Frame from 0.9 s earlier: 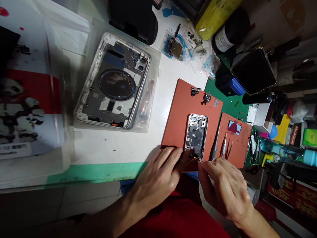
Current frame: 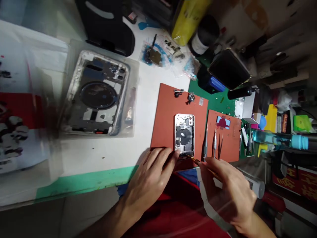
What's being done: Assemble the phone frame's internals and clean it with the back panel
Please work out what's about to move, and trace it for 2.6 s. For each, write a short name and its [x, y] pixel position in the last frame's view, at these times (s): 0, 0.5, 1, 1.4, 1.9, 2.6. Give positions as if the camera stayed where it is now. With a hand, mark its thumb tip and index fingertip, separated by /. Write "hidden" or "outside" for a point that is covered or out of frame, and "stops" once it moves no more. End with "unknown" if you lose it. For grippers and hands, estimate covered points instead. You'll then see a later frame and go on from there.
gold screwdriver: [208, 169] [245, 157] [241, 146] stops
left hand: [169, 163]/[178, 152] [171, 160]/[187, 149] [168, 161]/[185, 151] [170, 159]/[185, 150] [169, 166]/[178, 161] [172, 165]/[178, 157]
right hand: [204, 169]/[201, 163] [249, 156]/[245, 157] [238, 142]/[236, 141] [237, 135]/[234, 138] [186, 154]/[180, 158] [184, 152]/[180, 157]

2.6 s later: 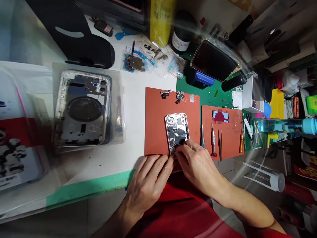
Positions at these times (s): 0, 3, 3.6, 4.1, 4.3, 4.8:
dark grey screwdriver: [202, 134] [262, 152] [203, 156] [207, 164] [208, 165] [209, 166]
right hand: [180, 152]/[177, 157] [257, 146]/[268, 150] [203, 153]/[210, 149] [205, 161]/[218, 155] [204, 164]/[219, 157] [204, 166]/[220, 160]

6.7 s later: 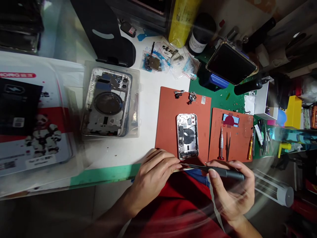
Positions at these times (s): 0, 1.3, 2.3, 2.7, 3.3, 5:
dark grey screwdriver: [218, 171] hidden [198, 170] [198, 172] [196, 170] [261, 157]
left hand: [177, 164]/[180, 164] [178, 162]/[185, 153] [177, 163]/[182, 155] [177, 163]/[184, 152] [174, 164]/[185, 148] unknown

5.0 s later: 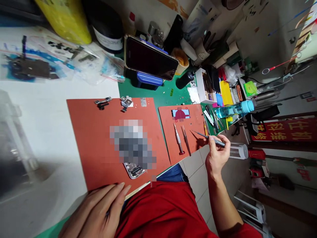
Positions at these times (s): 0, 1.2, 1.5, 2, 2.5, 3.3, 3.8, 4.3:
dark grey screwdriver: [211, 139] [167, 172] [166, 173] [169, 176] [168, 180] [154, 189] [148, 192] [129, 198]
right hand: [211, 137]/[219, 136] [163, 170]/[174, 160] [162, 173]/[172, 162] [162, 178]/[172, 166] [162, 184]/[169, 175] [149, 186]/[155, 187] [146, 188]/[141, 190] [133, 206]/[129, 211]

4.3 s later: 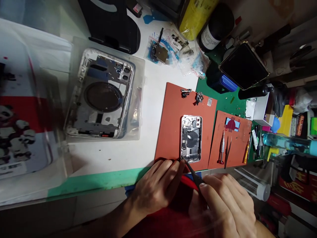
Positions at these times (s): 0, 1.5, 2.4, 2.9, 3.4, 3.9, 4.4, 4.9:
dark grey screwdriver: [197, 180] [197, 176] [213, 179] [213, 179] [212, 179] [205, 173] [205, 174] [209, 177]
right hand: [201, 188]/[199, 191] [202, 183]/[199, 187] [214, 176]/[215, 179] [213, 176]/[215, 181] [211, 179]/[212, 179] [215, 193]/[203, 180] [211, 182]/[207, 180] [209, 175]/[207, 175]

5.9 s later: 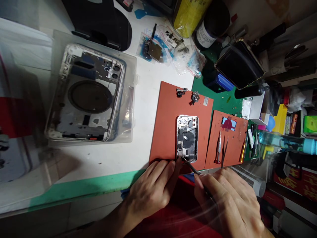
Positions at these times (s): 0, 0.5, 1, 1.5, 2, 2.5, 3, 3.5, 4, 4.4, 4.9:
open phone frame with internals: [187, 139] [187, 139] [187, 139] [189, 142] [186, 145] [187, 146] [186, 148] [189, 148] [190, 147] [189, 149] [187, 150]
dark grey screwdriver: [202, 182] [228, 188] [214, 134] [213, 138] stops
left hand: [171, 173]/[181, 167] [170, 172]/[180, 164] [168, 175]/[179, 166] [170, 167]/[167, 142] [196, 174]/[175, 130] [199, 173]/[177, 130] [196, 166]/[173, 127] [201, 164]/[177, 125] [206, 177]/[181, 126] [192, 161]/[182, 131] [188, 165]/[190, 142]
right hand: [203, 183]/[198, 179] [223, 178]/[227, 177] [212, 140]/[212, 141] [186, 165]/[201, 150] [192, 180]/[197, 158] [193, 179]/[196, 156] [194, 183]/[198, 157] [198, 184]/[198, 158] [197, 183]/[197, 159] [187, 179]/[210, 162] [205, 168]/[196, 160]

